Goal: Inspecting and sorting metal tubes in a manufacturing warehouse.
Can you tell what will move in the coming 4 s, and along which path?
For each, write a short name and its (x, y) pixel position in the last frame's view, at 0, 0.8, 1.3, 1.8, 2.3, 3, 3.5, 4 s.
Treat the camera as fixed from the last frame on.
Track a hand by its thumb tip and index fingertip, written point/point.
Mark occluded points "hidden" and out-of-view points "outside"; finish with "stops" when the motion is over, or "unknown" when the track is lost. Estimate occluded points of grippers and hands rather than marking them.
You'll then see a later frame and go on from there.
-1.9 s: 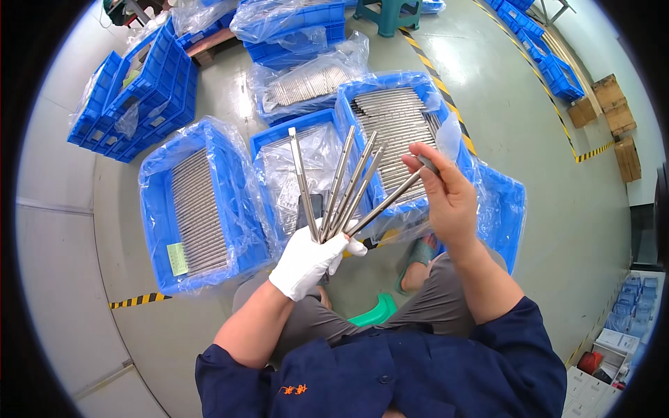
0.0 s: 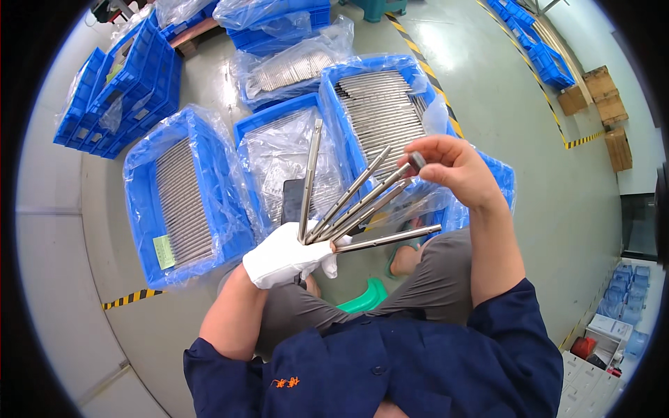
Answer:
bunch of steel tubes: (350, 206) (361, 212) (365, 216) (363, 216) (383, 242) (346, 200) (346, 225) (379, 198)
small metal ring gauge: (417, 161) (410, 162) (402, 180) (396, 176) (411, 181) (449, 132) hidden hidden
left hand: (339, 244)/(343, 245) (343, 253)/(346, 248) (343, 254)/(342, 259) (347, 256)/(348, 254) (353, 277)/(352, 273) (356, 244)/(354, 245) (325, 195)/(355, 216) (377, 220)/(394, 242)
right hand: (417, 178)/(404, 153) (418, 172)/(403, 150) (404, 196)/(392, 171) (400, 193)/(386, 167) (414, 195)/(394, 171) (434, 143)/(431, 131) (356, 201)/(357, 202) (362, 194)/(365, 198)

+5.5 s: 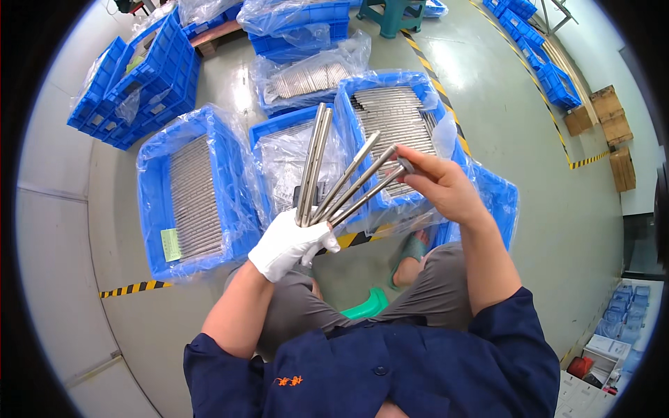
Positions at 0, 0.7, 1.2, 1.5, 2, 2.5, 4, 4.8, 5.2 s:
bunch of steel tubes: (338, 183) (351, 199) (361, 207) (360, 208) (365, 214) (379, 247) (391, 239) (191, 158) (206, 144)
small metal ring gauge: (406, 166) (419, 184) (420, 175) (414, 175) (437, 156) (422, 178) (476, 146) (472, 163) (457, 167)
left hand: (332, 234)/(330, 236) (334, 237)/(335, 248) (340, 242)/(338, 247) (341, 243)/(337, 249) (342, 238)/(344, 240) (352, 256)/(355, 272) (375, 259)/(370, 271) (167, 177)/(170, 176) (184, 150)/(187, 149)
right hand: (408, 175)/(396, 148) (420, 203)/(411, 170) (420, 189)/(410, 164) (415, 192)/(406, 167) (430, 164)/(421, 153) (426, 189)/(409, 167) (468, 159)/(457, 139) (471, 165)/(470, 153) (455, 170)/(453, 160)

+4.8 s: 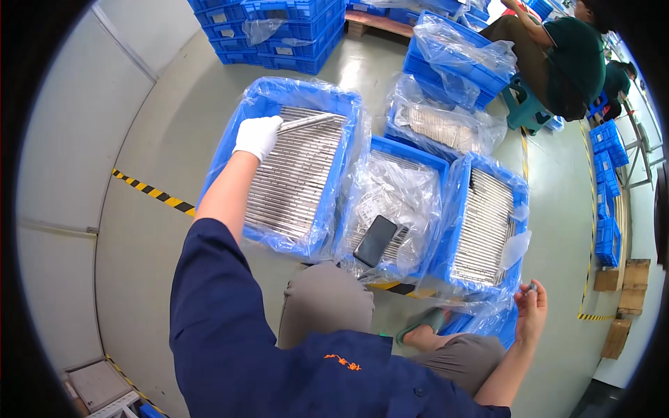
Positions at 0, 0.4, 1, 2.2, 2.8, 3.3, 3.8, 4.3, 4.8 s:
bunch of steel tubes: (301, 123) (317, 118) (312, 118) (320, 115) hidden hidden hidden hidden hidden
small metal ring gauge: (531, 287) (519, 284) (508, 280) (500, 286) (461, 316) (475, 338) (482, 340) stops
left hand: (272, 127)/(274, 127) (298, 111)/(301, 112) (319, 121)/(321, 116) (291, 102)/(280, 98) (357, 87)/(354, 67) (458, 265)/(471, 246) (459, 259)/(470, 246) (456, 260)/(463, 249) (455, 261)/(467, 245)
right hand: (530, 289)/(533, 279) (517, 286)/(519, 277) (503, 284)/(506, 273) (492, 287)/(496, 278) (451, 325)/(460, 310) (466, 347)/(480, 335) (474, 349)/(487, 339) stops

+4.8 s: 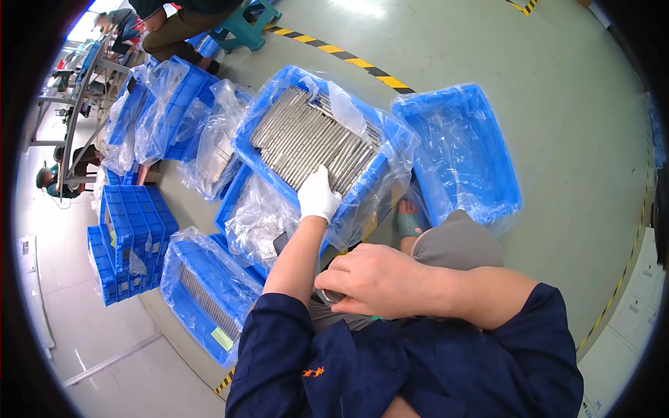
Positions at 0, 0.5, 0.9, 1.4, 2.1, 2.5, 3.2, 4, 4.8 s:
small metal ring gauge: (330, 297) (331, 294) (340, 289) (301, 300) hidden hidden hidden hidden hidden
bunch of steel tubes: (348, 169) (349, 166) (353, 165) (293, 167) (269, 289) (243, 295) (251, 257) (246, 262) (255, 254)
left hand: (335, 191)/(323, 170) (332, 183)/(330, 181) (335, 182)/(333, 180) (301, 196)/(300, 195) (246, 315)/(264, 299) (253, 328)/(280, 312) (279, 291)/(289, 290) (271, 291)/(283, 290) (266, 295)/(276, 273)
right hand: (338, 308)/(337, 287) (338, 305)/(335, 285) (344, 304)/(334, 283) (297, 314)/(290, 302) (244, 267)/(248, 267) (228, 298)/(233, 295) (243, 265)/(247, 268) (245, 263)/(249, 257) (258, 181)/(262, 188)

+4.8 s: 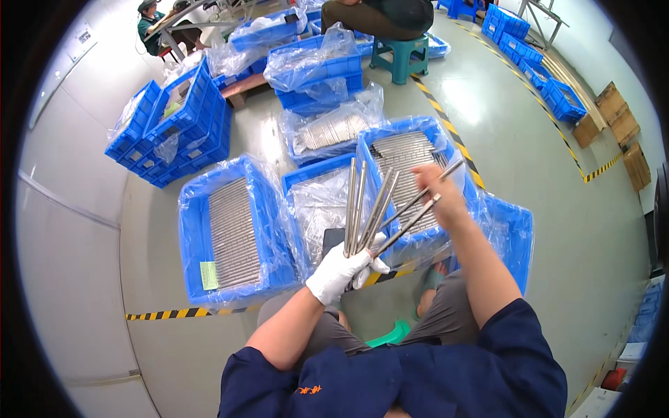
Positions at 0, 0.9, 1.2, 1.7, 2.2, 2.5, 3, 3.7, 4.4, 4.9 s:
bunch of steel tubes: (376, 214) (386, 234) (392, 229) (363, 228) (347, 229) (351, 234) (401, 310) (407, 277) (391, 220) (399, 233)
left hand: (375, 249)/(381, 240) (378, 256)/(391, 265) (382, 261)/(398, 257) (362, 234)/(379, 240) (366, 234)/(372, 235) (373, 247)/(377, 246) (412, 333)/(421, 338) (367, 272)/(388, 272) (393, 250)/(402, 251) (376, 238)/(407, 251)
right hand: (429, 169)/(419, 175) (396, 204)/(382, 205) (447, 151)/(438, 161) (373, 239)/(372, 238) (367, 298)/(350, 271) (390, 252)/(391, 224) (391, 301)/(389, 308) (384, 282)/(389, 282) (397, 206)/(382, 202) (397, 205)/(400, 209)

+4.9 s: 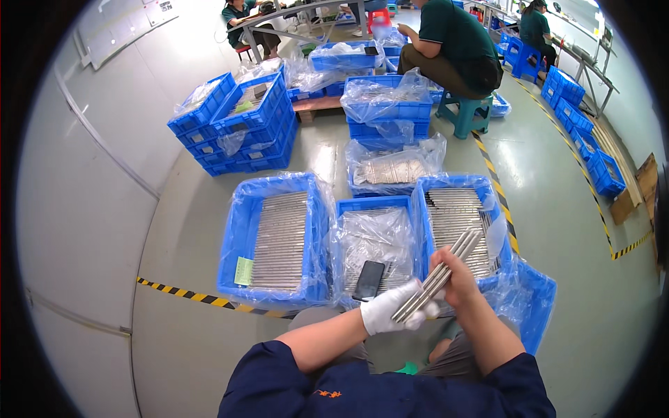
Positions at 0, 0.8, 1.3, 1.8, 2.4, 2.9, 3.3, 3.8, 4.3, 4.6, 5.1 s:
small metal ring gauge: hidden (458, 265) hidden hidden (474, 240) (460, 240) (472, 247) (480, 249) (471, 256) (464, 254) (472, 245)
bunch of steel tubes: (437, 277) (415, 254) (409, 249) (405, 251) (413, 259) (404, 250) (409, 257) (412, 265) (417, 270) (413, 269) (422, 282)
left hand: (417, 277)/(440, 295) (417, 279)/(422, 281) (413, 282)/(418, 279) (407, 289)/(415, 282) (410, 293)/(418, 288) (402, 290)/(409, 281) (399, 296)/(399, 298) (399, 298)/(402, 302) (401, 304)/(405, 305) (397, 301)/(404, 296) (408, 300)/(407, 311)
right hand: (441, 253)/(442, 257) (455, 247)/(449, 245) (426, 294)/(411, 286) (453, 251)/(446, 239) (475, 239)/(467, 227) (459, 249)/(456, 229) (473, 263)/(467, 241) (475, 262)/(472, 245) (471, 263)/(466, 249) (462, 264)/(458, 248) (474, 252)/(469, 239)

